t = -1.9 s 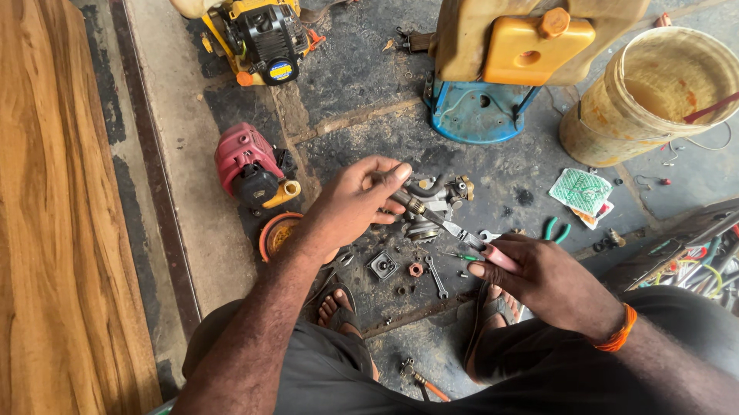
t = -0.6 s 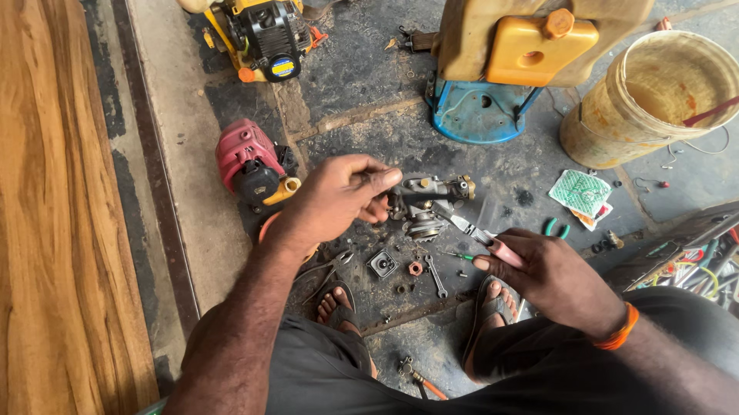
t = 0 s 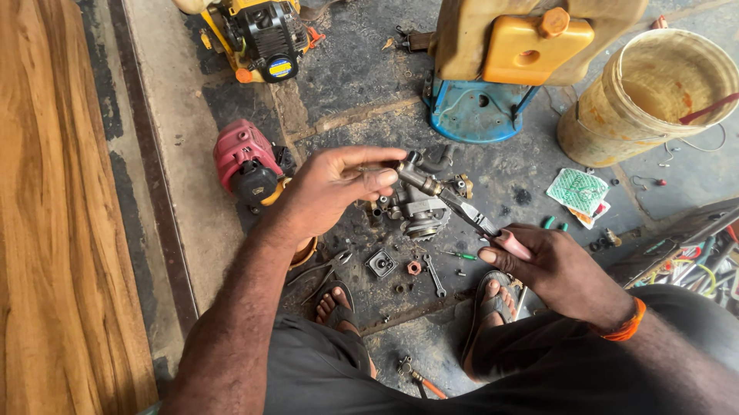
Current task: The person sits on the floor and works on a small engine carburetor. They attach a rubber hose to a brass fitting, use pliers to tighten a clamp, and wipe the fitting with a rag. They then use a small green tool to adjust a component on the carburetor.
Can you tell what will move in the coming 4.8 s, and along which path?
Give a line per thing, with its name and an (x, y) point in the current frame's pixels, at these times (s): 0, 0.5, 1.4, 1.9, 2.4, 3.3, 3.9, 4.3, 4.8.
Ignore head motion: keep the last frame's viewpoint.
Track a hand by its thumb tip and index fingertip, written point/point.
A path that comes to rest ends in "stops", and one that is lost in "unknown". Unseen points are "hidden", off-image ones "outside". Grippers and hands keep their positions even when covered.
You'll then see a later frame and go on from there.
black rubber hose with brass fitting: (420, 173) (409, 229) (435, 159) (408, 223) (430, 169) (403, 219) (411, 227) (437, 159) (415, 181)
pink-handled pliers: (486, 226) (481, 229) (487, 227) (483, 227) (480, 232) (478, 232) (484, 242) (482, 229) (483, 231)
left hand: (394, 175)/(405, 154) (398, 170)/(407, 170) (399, 186)/(404, 155) (404, 159)/(408, 158) (390, 173)/(371, 207) (390, 171)/(377, 182) (388, 188)/(398, 164) (392, 161)/(385, 184) (396, 174)/(398, 155)
right hand: (483, 258)/(502, 260) (488, 260)/(496, 244) (488, 260)/(500, 262) (482, 258)/(495, 252) (485, 264)/(495, 249) (483, 262)/(494, 246) (485, 273)/(486, 296) (484, 258)/(501, 251) (483, 263)/(503, 265)

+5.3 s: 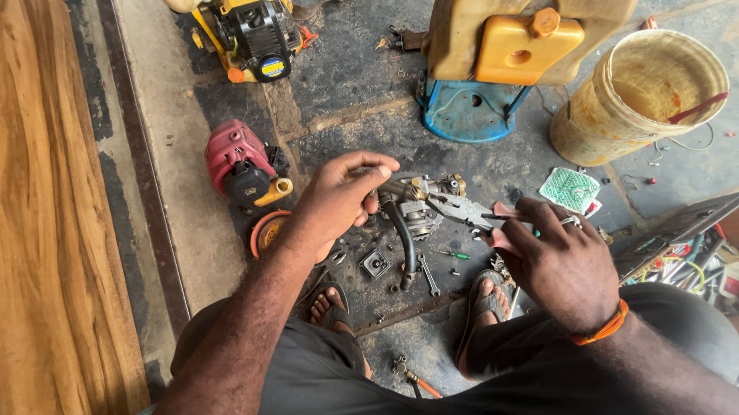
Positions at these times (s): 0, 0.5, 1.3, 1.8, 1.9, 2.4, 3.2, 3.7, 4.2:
black rubber hose with brass fitting: (401, 227) (439, 196) (411, 185) (396, 149) (397, 135) (400, 126) (404, 138) (398, 156) (413, 252)
pink-handled pliers: (482, 216) (490, 237) (514, 185) (591, 210) (565, 240) (508, 275) stops
left hand: (387, 174)/(396, 170) (396, 171)/(414, 149) (416, 194)/(410, 168) (358, 145)/(361, 155) (352, 146)/(358, 159) (356, 144)/(370, 146) (353, 122)/(384, 150) (349, 141)/(360, 138) (407, 149)/(410, 161)
right hand: (494, 246)/(504, 218) (482, 261)/(485, 262) (515, 218)/(516, 209) (582, 191)/(564, 216) (547, 221)/(543, 239) (539, 264)/(539, 261) (405, 310)/(404, 293) (376, 278)/(371, 264) (365, 292)/(361, 294)

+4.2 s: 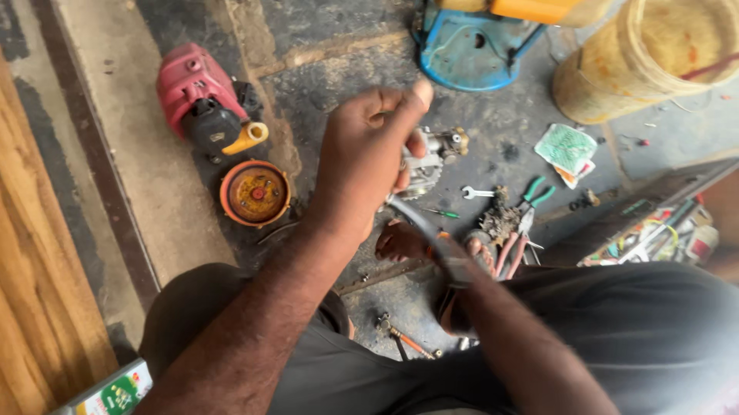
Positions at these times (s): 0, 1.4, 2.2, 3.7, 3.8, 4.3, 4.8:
black rubber hose with brass fitting: (418, 221) (441, 242) (451, 237) (446, 271) (445, 271) (448, 256) (469, 250)
dirty grey rag: (498, 220) (498, 220) (506, 214) (472, 180) (472, 182) (482, 205) (504, 182)
left hand: (421, 96)/(418, 111) (448, 144)/(459, 153) (465, 151)/(461, 159) (478, 149)/(456, 191) (477, 151)/(456, 190) (484, 170)/(451, 184) (492, 179)/(476, 170)
right hand: (353, 255)/(348, 256) (494, 226)/(499, 202) (496, 220)/(503, 193) (495, 207)/(483, 182) (494, 209)/(484, 181) (476, 195)/(467, 186) (492, 190)/(495, 160)

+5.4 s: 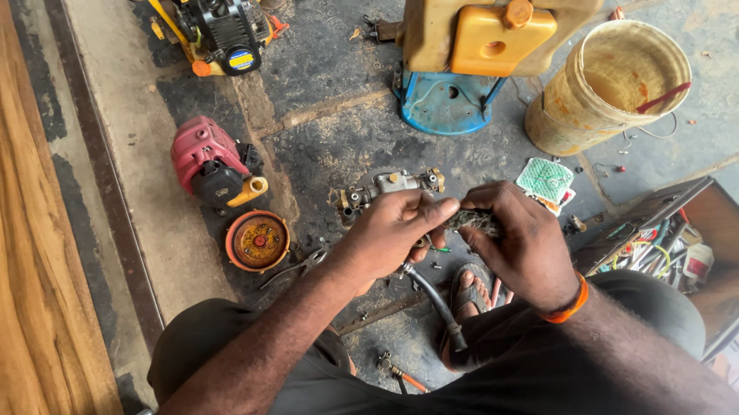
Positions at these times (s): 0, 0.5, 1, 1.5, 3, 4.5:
black rubber hose with brass fitting: (434, 297) (452, 284) (440, 293) (442, 307) (431, 309) hidden
dirty grey rag: (476, 221) (497, 246) (485, 205) (480, 218) (483, 208) (469, 228)
left hand: (450, 208)/(445, 227) (469, 223)/(459, 217) (452, 203)/(452, 211) (461, 208)/(455, 228) (444, 204)/(451, 228) (449, 230)/(445, 192)
right hand: (462, 231)/(470, 203) (478, 223)/(467, 211) (478, 214)/(474, 189) (478, 230)/(473, 201) (484, 229)/(484, 209) (467, 215)/(457, 177)

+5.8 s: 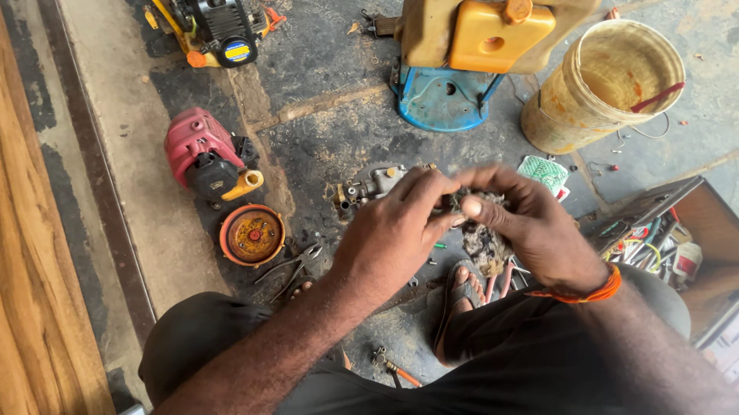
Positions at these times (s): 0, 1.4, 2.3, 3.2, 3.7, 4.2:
black rubber hose with brass fitting: hidden (427, 287) (433, 288) (407, 282) (433, 279) (431, 275)
dirty grey rag: (483, 236) (482, 237) (467, 235) (488, 224) (492, 219) (500, 205)
small metal washer: hidden (450, 199) (453, 203) (449, 196) (449, 187) (437, 181)
left hand: (454, 222)/(447, 184) (447, 210)/(445, 191) (449, 197)/(440, 206) (444, 194)/(438, 192) (439, 189)/(442, 192) (431, 181)/(436, 185)
right hand: (474, 207)/(457, 192) (461, 214)/(458, 194) (463, 205)/(461, 197) (486, 185)/(475, 183) (492, 183)/(489, 176) (504, 169)/(504, 161)

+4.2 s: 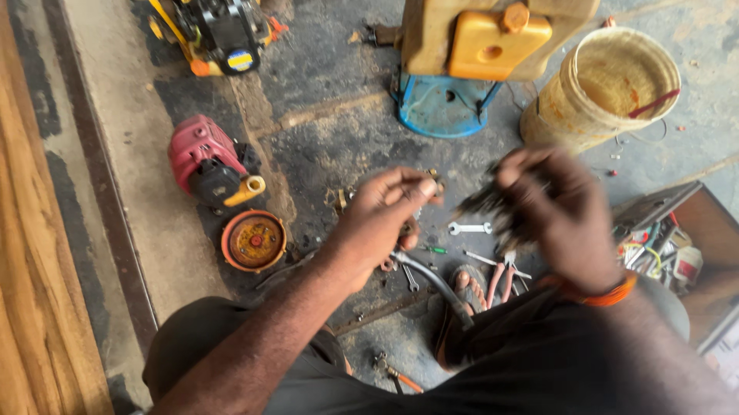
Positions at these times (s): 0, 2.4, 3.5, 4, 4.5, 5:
black rubber hose with brass fitting: (432, 279) hidden hidden hidden (257, 245) (330, 282)
dirty grey rag: (499, 210) (506, 307) (506, 307) (506, 307) (506, 307) hidden
small flat green tool: hidden hidden hidden (616, 391) (618, 345) (620, 273)
right hand: (503, 174)/(503, 167) (592, 261)/(594, 263) (670, 323)/(659, 311) (618, 378)/(623, 387) (627, 384)/(630, 400) (618, 301)/(590, 295)

